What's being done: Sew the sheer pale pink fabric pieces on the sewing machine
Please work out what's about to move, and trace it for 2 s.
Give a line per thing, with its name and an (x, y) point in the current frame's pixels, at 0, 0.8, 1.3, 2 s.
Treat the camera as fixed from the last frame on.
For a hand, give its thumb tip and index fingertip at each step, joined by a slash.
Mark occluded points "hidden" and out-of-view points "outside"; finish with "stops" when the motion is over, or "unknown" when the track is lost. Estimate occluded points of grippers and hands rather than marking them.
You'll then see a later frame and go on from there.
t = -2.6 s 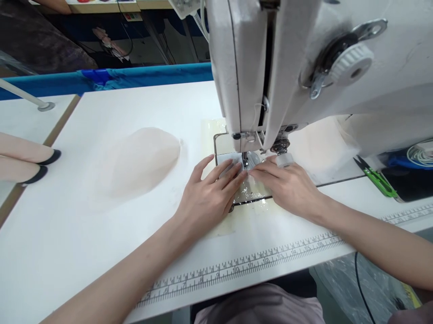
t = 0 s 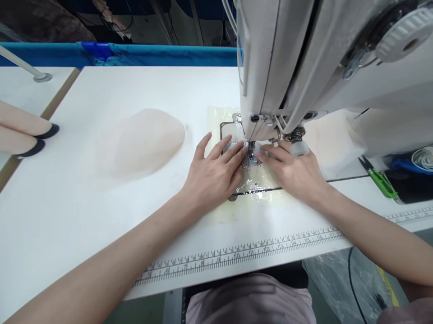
sheer pale pink fabric piece: (250, 157) (257, 182) (226, 193) (207, 229)
left hand: (240, 167)/(249, 149) (252, 192)/(254, 188) (224, 195)/(217, 183) outside/(196, 319)
right hand: (274, 159)/(258, 153) (270, 180)/(263, 182) (255, 223)/(242, 205) (192, 215)/(180, 201)

